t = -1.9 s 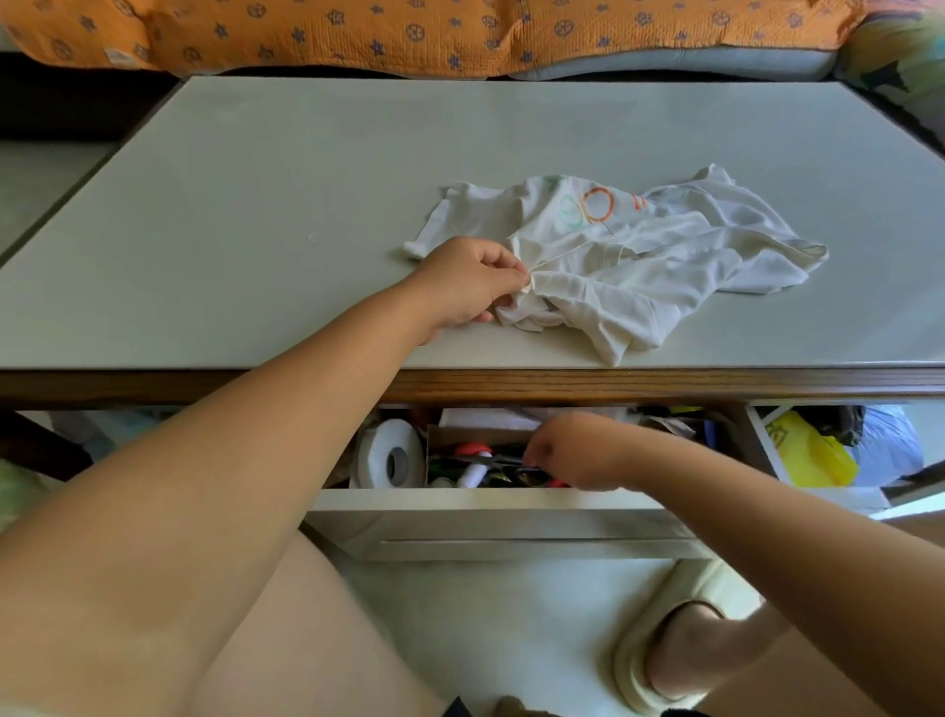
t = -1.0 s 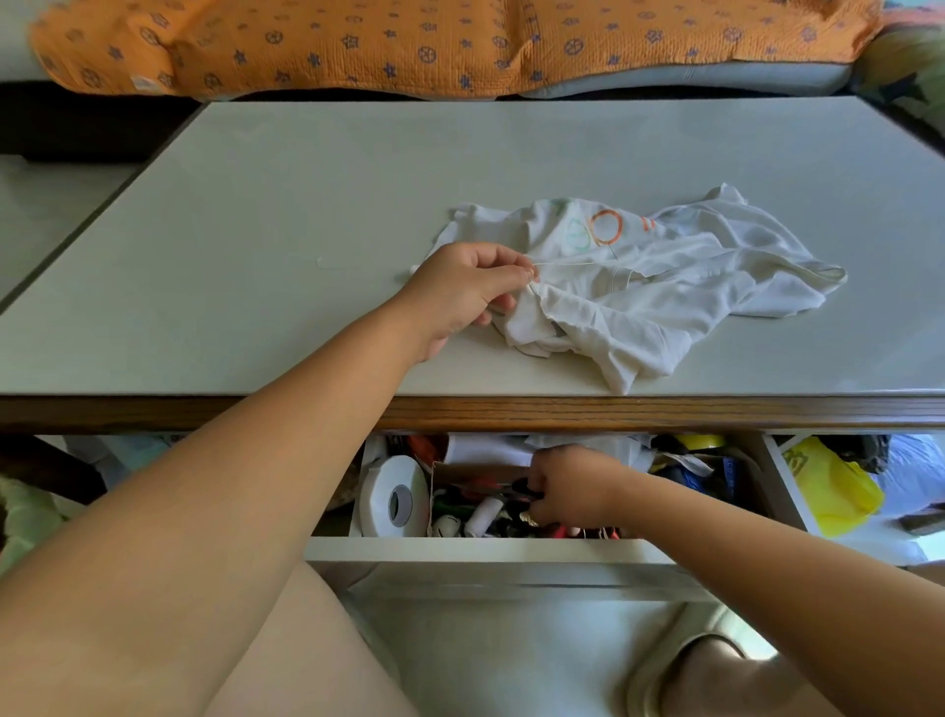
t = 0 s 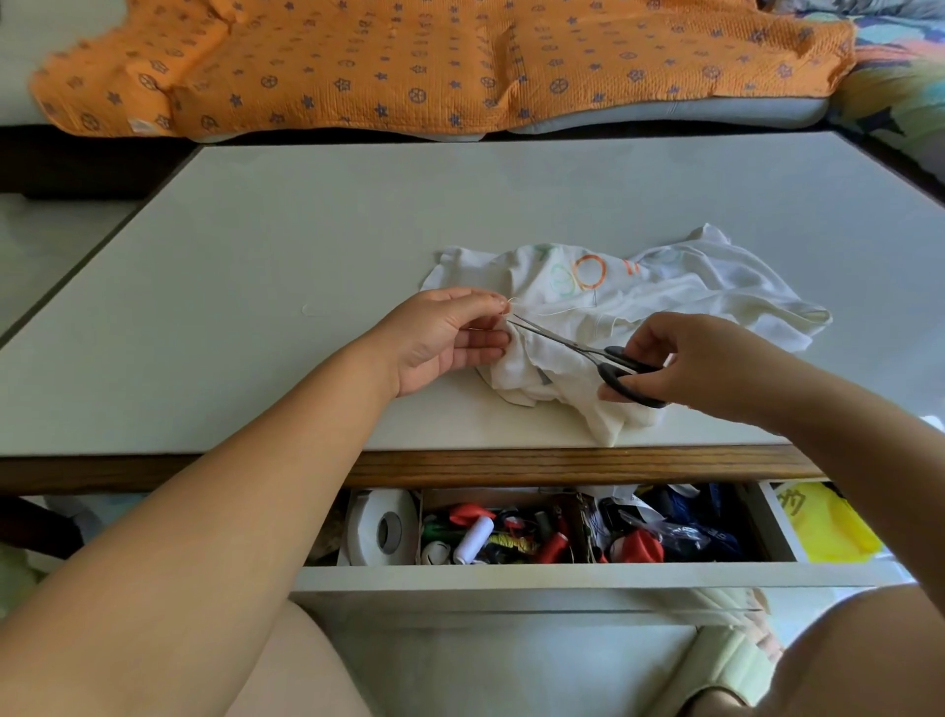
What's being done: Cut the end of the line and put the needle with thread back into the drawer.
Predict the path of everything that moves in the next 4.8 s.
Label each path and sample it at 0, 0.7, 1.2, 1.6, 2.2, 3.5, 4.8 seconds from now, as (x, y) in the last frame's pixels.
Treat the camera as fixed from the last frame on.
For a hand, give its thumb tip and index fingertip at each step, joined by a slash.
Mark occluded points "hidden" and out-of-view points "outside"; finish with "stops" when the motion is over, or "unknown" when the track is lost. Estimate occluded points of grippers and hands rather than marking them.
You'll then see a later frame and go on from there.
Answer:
black-handled scissors: (588, 352) (579, 356) (580, 353) (584, 343) (585, 353) (582, 358) (581, 447)
left hand: (502, 307)/(507, 310) (514, 310)/(515, 320) (498, 279)/(521, 324) (519, 327)/(525, 326) (516, 312)/(520, 319) (518, 334)/(525, 340) (503, 316)/(508, 323)
right hand: (601, 390)/(626, 367) (593, 384)/(611, 362) (586, 383)/(608, 368) (577, 375)/(597, 375) (603, 386)/(624, 365) (593, 389)/(614, 362) (599, 503)/(621, 483)

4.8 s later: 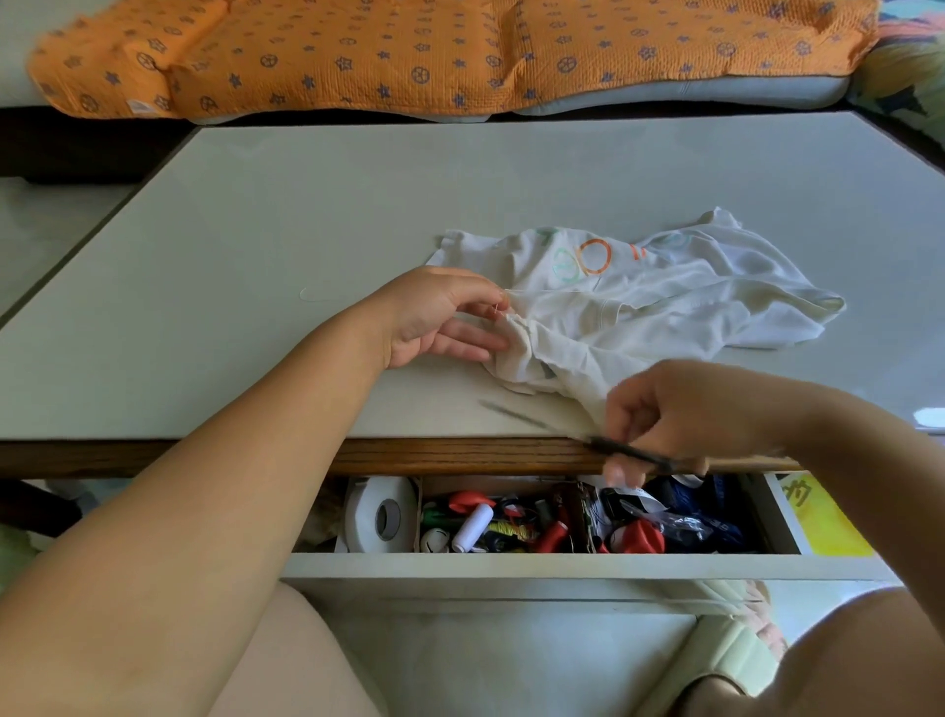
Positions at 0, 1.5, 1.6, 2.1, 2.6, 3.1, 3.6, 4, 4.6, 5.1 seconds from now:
black-handled scissors: (583, 439) hidden hidden (520, 553) (520, 553) hidden hidden hidden hidden hidden
white shirt with orange print: (635, 303) (602, 340) (599, 341) (635, 288) stops
white thread spool: (471, 528) (461, 595) (459, 593) (526, 357) (550, 360) (521, 379) (512, 386) (508, 338) (497, 279) (496, 278)
sewing needle with thread: hidden hidden hidden hidden hidden hidden hidden (600, 238) (553, 272) (559, 262)
left hand: (504, 303)/(510, 311) (484, 329)/(489, 336) (482, 329)/(487, 337) (502, 318)/(510, 320) (547, 345)/(553, 348) (533, 354)/(535, 361) (529, 366)/(532, 372) (504, 334)/(518, 319) (488, 282)/(495, 265) (489, 281)/(494, 263)
right hand: (601, 497)/(624, 476) (467, 584)/(456, 581) (455, 585)/(450, 579) (534, 372)/(556, 359) (560, 295)/(545, 340) (627, 234)/(626, 235) (595, 262)/(627, 293) (608, 238)/(611, 258) (575, 262)/(582, 288) (583, 254)/(590, 277)

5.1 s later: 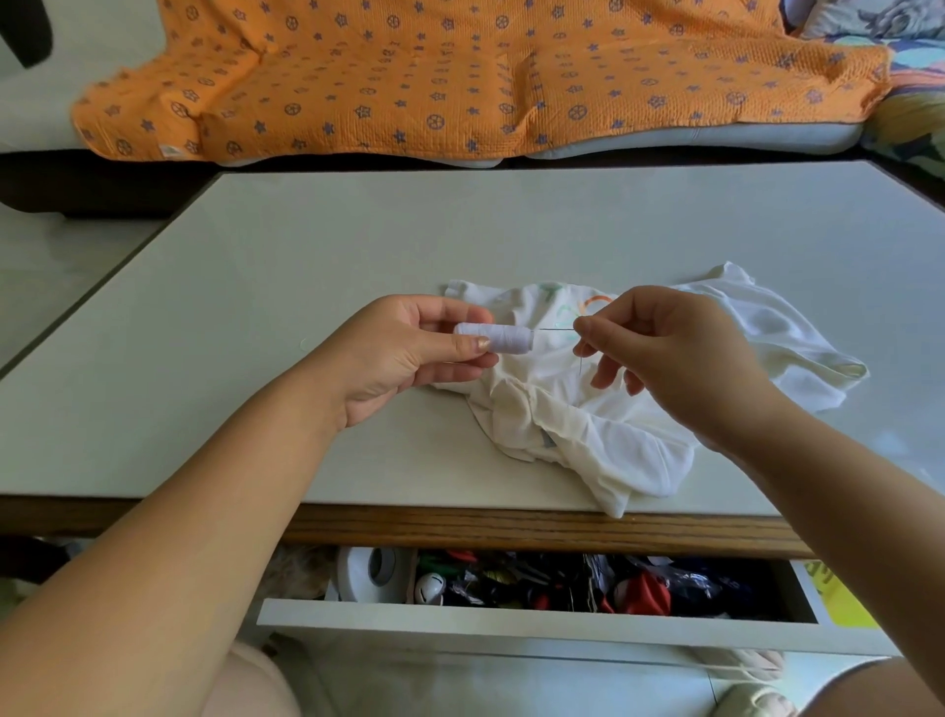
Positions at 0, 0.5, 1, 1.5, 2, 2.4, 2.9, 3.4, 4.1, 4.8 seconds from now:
white thread spool: (493, 339) (497, 345) (497, 340) (503, 348) (506, 351) (505, 352) (510, 334) (501, 355) (509, 526) (491, 654)
sewing needle with thread: (557, 328) (551, 342) (557, 331) (553, 343) (548, 347) (557, 344) (556, 315) (550, 342) hidden hidden
left hand: (483, 347)/(491, 325) (489, 356)/(496, 335) (488, 356)/(492, 333) (492, 361)/(497, 338) (500, 362)/(501, 340) (497, 355)/(500, 342) (508, 344)/(504, 328) (495, 371)/(499, 343) (497, 524)/(497, 507) (484, 635)/(484, 613)
right hand: (582, 321)/(589, 345) (566, 333)/(576, 360) (579, 322)/(587, 348) (565, 335)/(575, 362) (550, 344)/(553, 370) (586, 336)/(580, 354) (526, 359)/(526, 386) (520, 384)/(507, 406) (550, 607)/(510, 598) (534, 664)/(560, 665)

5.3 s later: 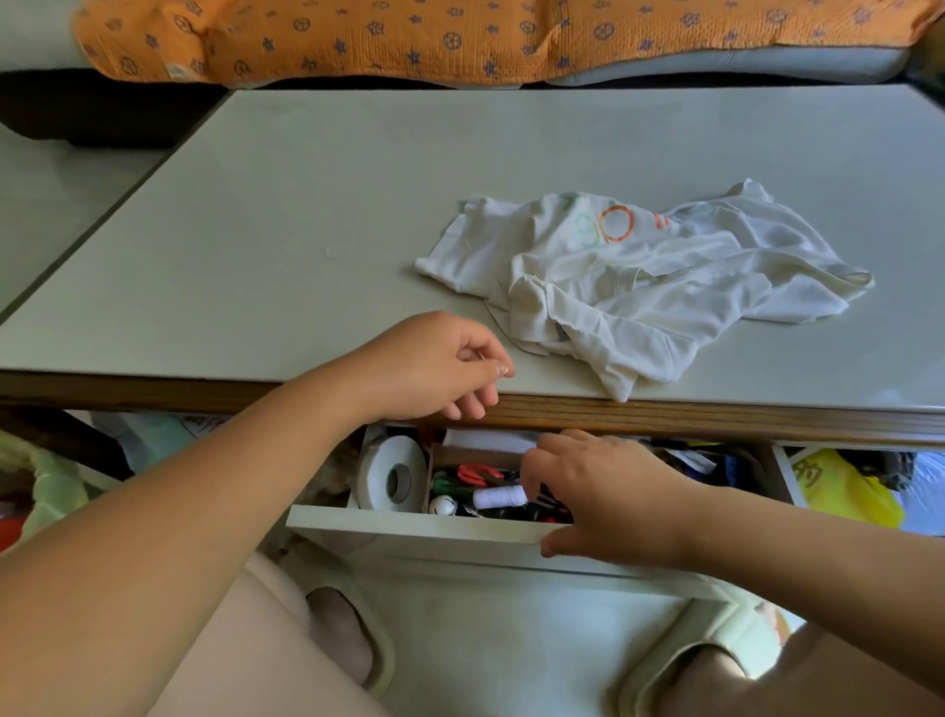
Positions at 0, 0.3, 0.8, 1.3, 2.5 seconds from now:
white shirt with orange print: (641, 281) (641, 281) (655, 263) (648, 273) (631, 262)
white table drawer: (561, 510) (566, 468) (575, 444) stops
left hand: (504, 363)/(519, 372) (494, 325)/(511, 328) (524, 266)/(528, 247) (554, 244)/(545, 252) (557, 303)/(567, 261)
right hand: (536, 540)/(524, 478) (558, 502)/(502, 399) (530, 399)/(533, 314) (663, 234)/(657, 262) (607, 322)/(616, 275)

